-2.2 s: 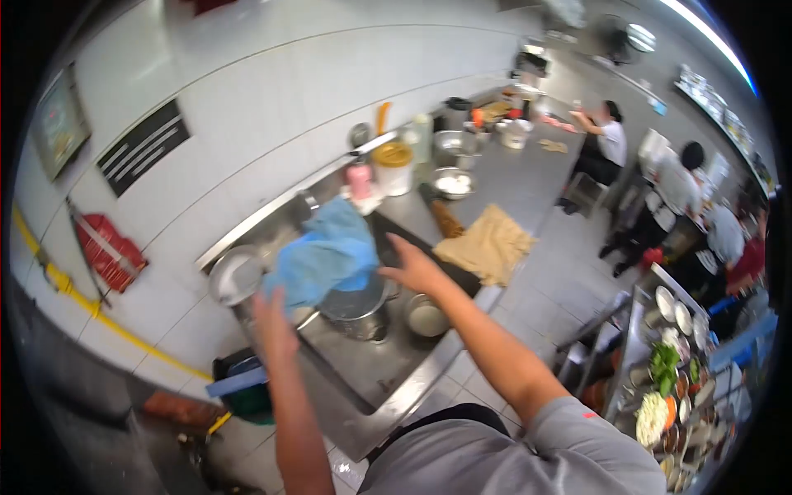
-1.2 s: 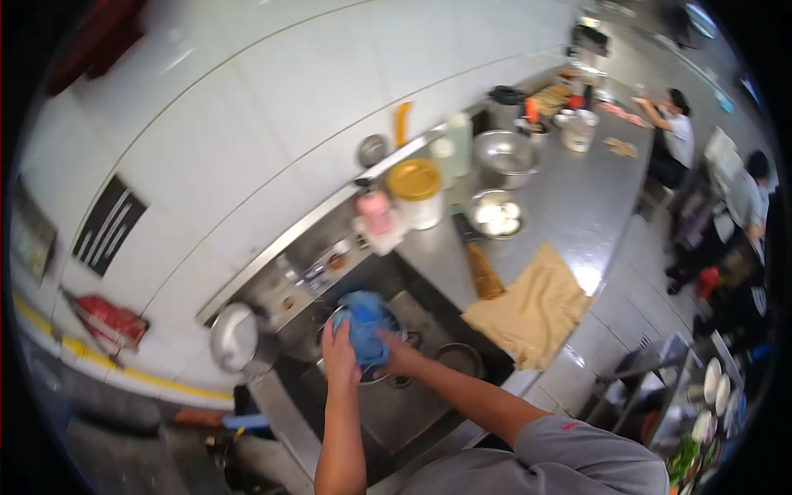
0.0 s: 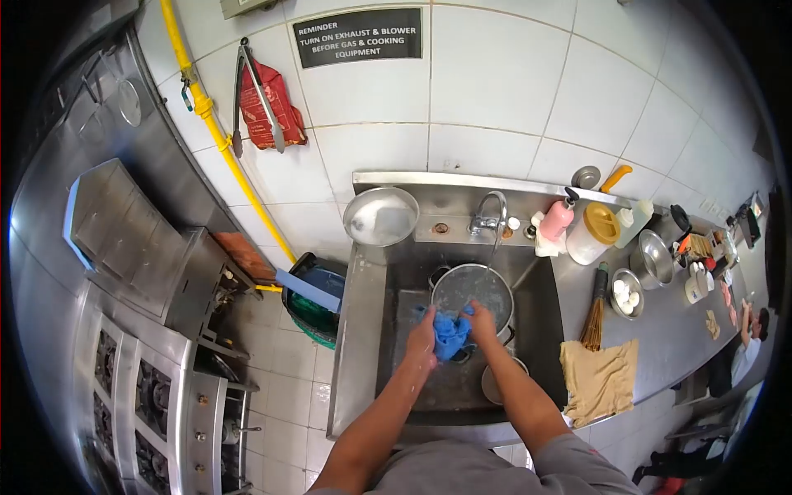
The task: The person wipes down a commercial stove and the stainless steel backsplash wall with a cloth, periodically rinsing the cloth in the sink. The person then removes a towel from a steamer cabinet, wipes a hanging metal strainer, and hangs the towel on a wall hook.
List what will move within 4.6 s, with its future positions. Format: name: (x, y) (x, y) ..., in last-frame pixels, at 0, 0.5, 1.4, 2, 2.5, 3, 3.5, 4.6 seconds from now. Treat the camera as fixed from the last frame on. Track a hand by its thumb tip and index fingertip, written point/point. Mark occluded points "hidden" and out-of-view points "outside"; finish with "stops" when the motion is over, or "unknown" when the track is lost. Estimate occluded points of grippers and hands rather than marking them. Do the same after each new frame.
blue cleaning cloth: (449, 334) (457, 298) (476, 307) (457, 288) (472, 314) (459, 314) (481, 339) (499, 323)
left hand: (429, 304)/(439, 312) (442, 275)/(444, 276) (455, 299)/(457, 302) (437, 280)/(445, 290) (453, 288)/(473, 296) (440, 287)/(457, 291) (487, 334)/(488, 316) (516, 347)/(524, 338)
right hand: (458, 315)/(468, 303) (465, 318)/(468, 297) (490, 282)/(497, 281) (461, 287)/(465, 268) (495, 291)/(474, 288) (463, 304)/(464, 296) (470, 313)/(456, 319) (496, 314)/(481, 310)

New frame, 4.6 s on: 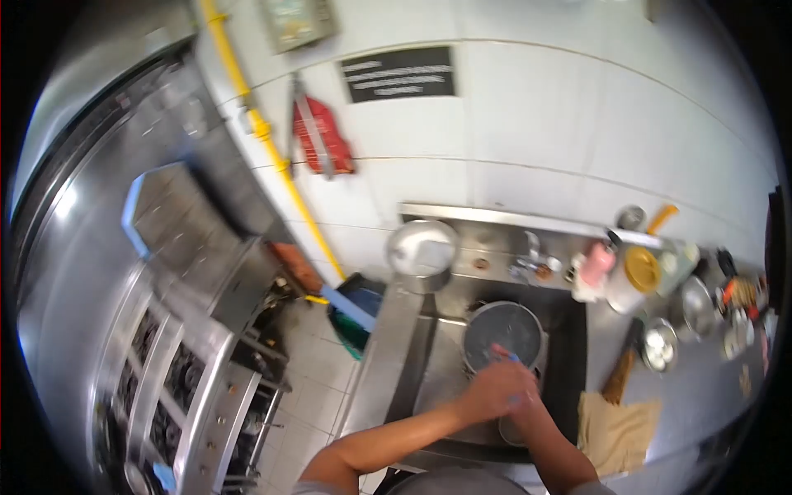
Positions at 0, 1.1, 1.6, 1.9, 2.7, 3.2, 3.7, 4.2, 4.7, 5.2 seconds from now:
blue cleaning cloth: (511, 365) (367, 400) (222, 473) (168, 444) (121, 233) (123, 238) (120, 243) (109, 235) (105, 253) (112, 254)
bright blue towel: (131, 213) (131, 213) (131, 213) (131, 213) (137, 201) (137, 202) (137, 198) (123, 193) (130, 179) (143, 122)
left hand: (519, 391)/(527, 384) (345, 416)/(332, 393) (199, 453)/(202, 452) (151, 421)/(149, 416) (121, 209)/(118, 206) (126, 213)/(125, 212) (122, 218)/(122, 216) (98, 218)/(101, 221) (99, 234)/(100, 233) (107, 238)/(108, 235)
right hand: (513, 356)/(500, 350) (379, 360)/(376, 361) (255, 405)/(256, 391) (197, 273)/(204, 270) (136, 173)/(140, 167) (136, 177)/(144, 170) (142, 166)/(145, 169) (118, 217)/(110, 206) (128, 153)/(127, 154) (127, 110)/(131, 101)

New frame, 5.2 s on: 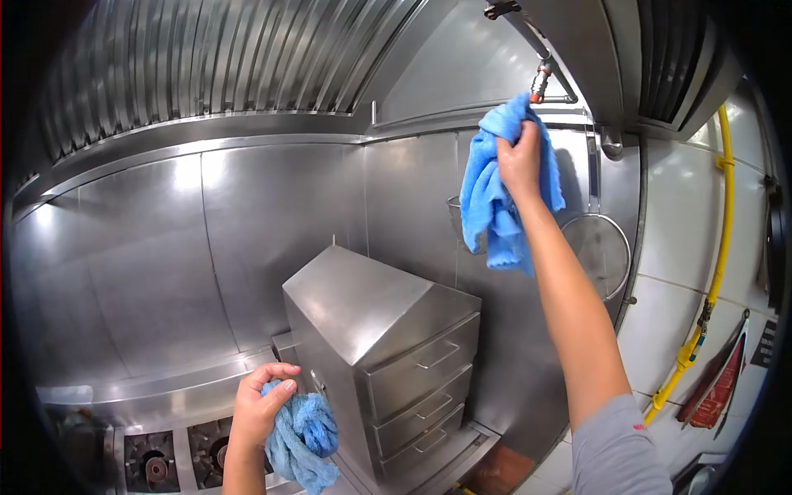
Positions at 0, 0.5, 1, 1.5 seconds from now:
blue cleaning cloth: (301, 439) (280, 449) (284, 396) (265, 400)
bright blue towel: (499, 186) (492, 214) (488, 227) (488, 227)
left hand: (294, 384)/(295, 371) (265, 395)/(268, 387) (217, 342)/(238, 342) (252, 388)/(234, 365)
right hand: (497, 132)/(512, 123) (462, 174)/(476, 166) (341, 354)/(320, 304) (286, 288)/(271, 280)

